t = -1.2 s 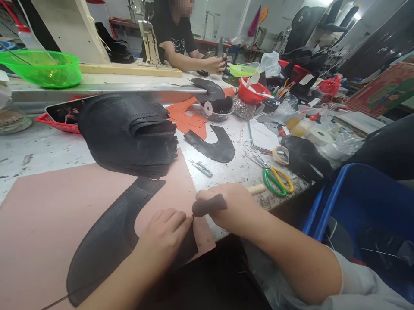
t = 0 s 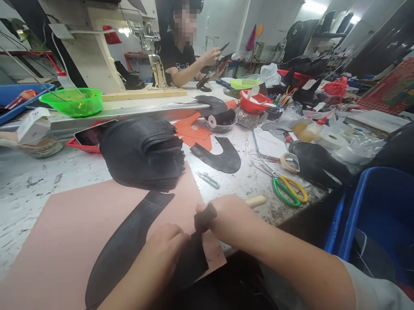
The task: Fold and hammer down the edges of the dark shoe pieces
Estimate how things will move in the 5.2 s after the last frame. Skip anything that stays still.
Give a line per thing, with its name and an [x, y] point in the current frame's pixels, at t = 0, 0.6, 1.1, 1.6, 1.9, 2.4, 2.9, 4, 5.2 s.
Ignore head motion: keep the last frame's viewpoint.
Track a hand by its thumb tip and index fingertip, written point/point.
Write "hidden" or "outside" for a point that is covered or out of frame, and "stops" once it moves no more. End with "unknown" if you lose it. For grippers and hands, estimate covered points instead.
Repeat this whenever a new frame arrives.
wooden-handled hammer: [213, 214] [201, 220] [202, 225] [197, 233] [194, 239] [187, 241] [182, 242] [181, 235] [193, 228]
dark U-shaped shoe piece: [113, 258] [113, 259] [112, 262] [112, 264] [111, 268] [133, 301] outside outside outside
right hand: [207, 221]/[204, 225] [201, 227]/[199, 230] [198, 230]/[197, 233] [194, 239]/[191, 240] [187, 241]/[188, 243] [183, 245]/[182, 250] [179, 251]/[176, 257] [175, 244]/[175, 246] [191, 240]/[188, 242]

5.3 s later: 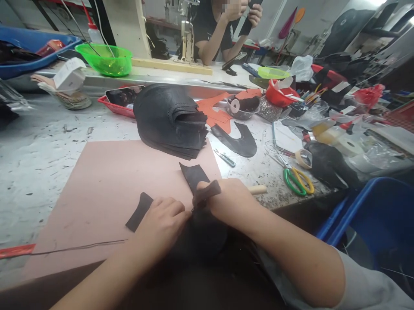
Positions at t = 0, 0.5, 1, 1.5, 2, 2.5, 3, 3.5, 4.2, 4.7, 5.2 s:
wooden-handled hammer: [215, 190] [211, 194] [204, 202] [225, 185] [222, 190] [217, 195] [238, 186] [231, 187] [218, 198] [215, 198] [209, 203]
dark U-shaped shoe piece: [197, 241] [197, 241] [197, 239] [210, 211] [208, 216] [206, 217] [220, 203] [218, 176] [226, 178] [225, 178] [222, 179]
thin black reinforcing tape: [81, 245] [76, 247] [58, 251] [86, 246] [86, 241] [67, 245] [85, 239] [98, 227] [93, 229] [81, 234] [72, 239]
left hand: [180, 215]/[189, 219] [178, 217]/[187, 222] [172, 217]/[180, 226] [192, 207]/[195, 214] [183, 212]/[189, 218] [175, 216]/[185, 219] [190, 209]/[199, 213] [195, 215]/[201, 214] [185, 214]/[192, 220] [177, 219]/[185, 223] [170, 223]/[178, 228]
right hand: [208, 196]/[204, 198] [206, 202]/[202, 205] [202, 206]/[197, 210] [220, 192]/[217, 192] [216, 193]/[211, 196] [211, 198]/[206, 202] [226, 190]/[223, 192] [224, 193]/[220, 194] [217, 200]/[213, 202] [208, 202]/[206, 206] [202, 207]/[198, 211]

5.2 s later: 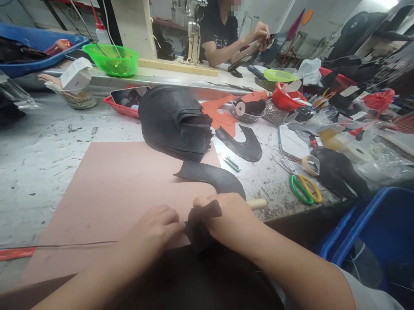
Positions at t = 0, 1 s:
wooden-handled hammer: [213, 210] [196, 221]
thin black reinforcing tape: [74, 245] [63, 249]
left hand: [173, 229]/[181, 235] [162, 227]/[164, 243]
right hand: [206, 214]/[202, 218] [192, 219]/[192, 225]

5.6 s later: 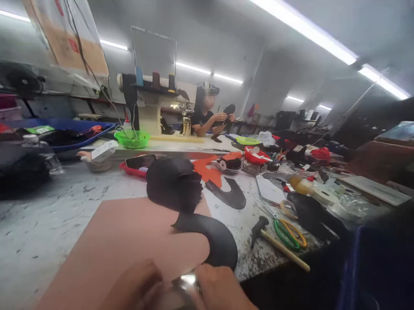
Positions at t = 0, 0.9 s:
dark U-shaped shoe piece: [222, 242] [222, 251]
small metal thread snips: [188, 280] [176, 293]
left hand: [167, 263]/[162, 268] [161, 290]/[163, 301]
right hand: [190, 299]/[194, 286] [180, 297]/[186, 296]

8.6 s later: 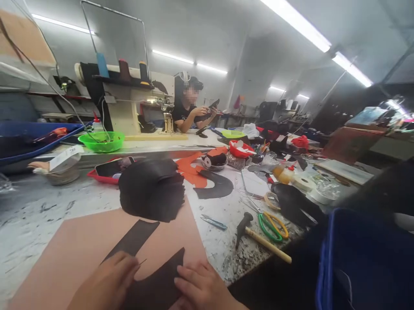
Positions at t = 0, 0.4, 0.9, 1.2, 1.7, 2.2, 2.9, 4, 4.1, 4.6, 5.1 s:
wooden-handled hammer: [261, 240] [261, 240] [261, 240] [261, 240] [261, 240] [261, 242] [212, 240] [203, 234] [202, 234] [200, 235] [194, 242]
dark U-shaped shoe piece: [129, 250] [107, 289] [108, 292] [109, 291] [102, 298] [105, 298] [114, 279] stops
right hand: [176, 302]/[173, 283] [183, 287]/[176, 283] [188, 285]/[186, 276] [189, 286]/[186, 273] [184, 287]/[174, 265] [252, 239]/[246, 222] [203, 243]/[202, 247] [198, 244]/[198, 246] [199, 243]/[198, 246] [194, 247]/[193, 248] [190, 247]/[190, 251]

